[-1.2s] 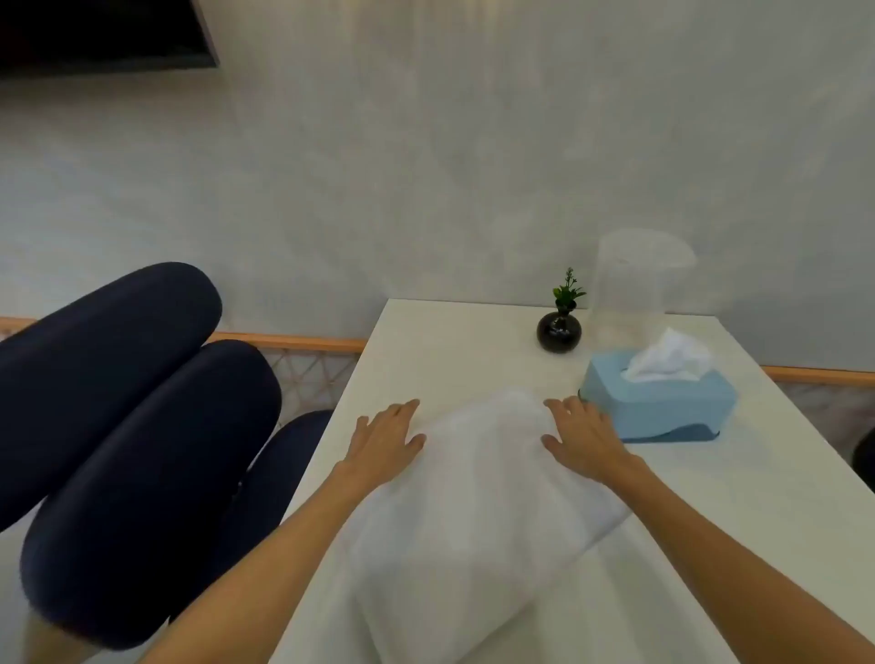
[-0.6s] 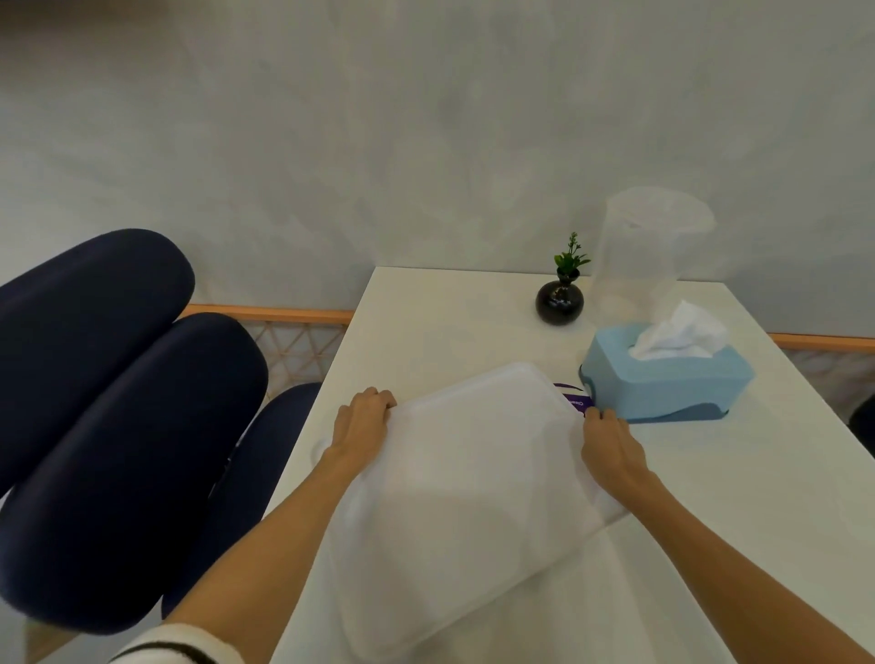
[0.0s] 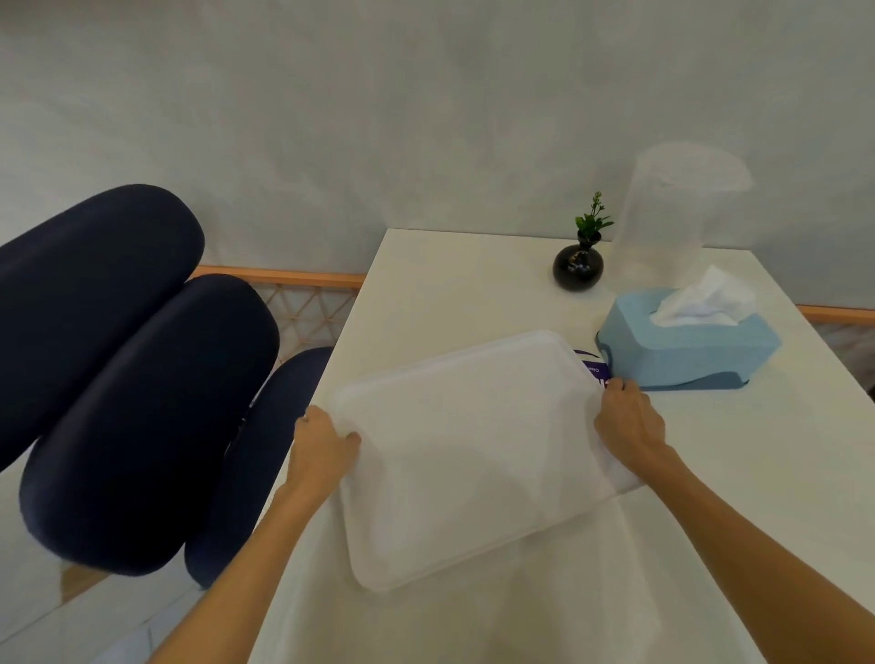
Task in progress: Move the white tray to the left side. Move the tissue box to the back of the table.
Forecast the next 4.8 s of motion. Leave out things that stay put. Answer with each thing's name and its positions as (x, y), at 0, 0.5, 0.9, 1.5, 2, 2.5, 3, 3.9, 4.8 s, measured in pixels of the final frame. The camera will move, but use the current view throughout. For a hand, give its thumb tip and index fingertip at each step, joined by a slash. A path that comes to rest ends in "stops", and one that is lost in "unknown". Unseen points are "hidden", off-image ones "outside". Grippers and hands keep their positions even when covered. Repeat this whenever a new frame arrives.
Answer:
white plastic tray: (476, 452) (456, 401) (460, 381) (465, 376) (446, 371) stops
light blue tissue box: (688, 338) (688, 338) (688, 338) (688, 338) (688, 338) (683, 342) (686, 345) (470, 239) (438, 241)
left hand: (352, 437)/(326, 423) (321, 371)/(334, 374) (338, 342)/(351, 343) (385, 319)/(379, 299) (564, 306)/(560, 293) (609, 313)/(624, 342) (635, 309)/(638, 332) (413, 202)/(422, 218) (390, 212)/(397, 233)
right hand: (616, 408)/(617, 394) (593, 400)/(598, 392) (587, 388)/(592, 388) (601, 390)/(600, 393) (751, 387)/(731, 385) (771, 315)/(742, 332) (760, 322)/(732, 333) (522, 223)/(515, 230) (472, 222)/(475, 236)

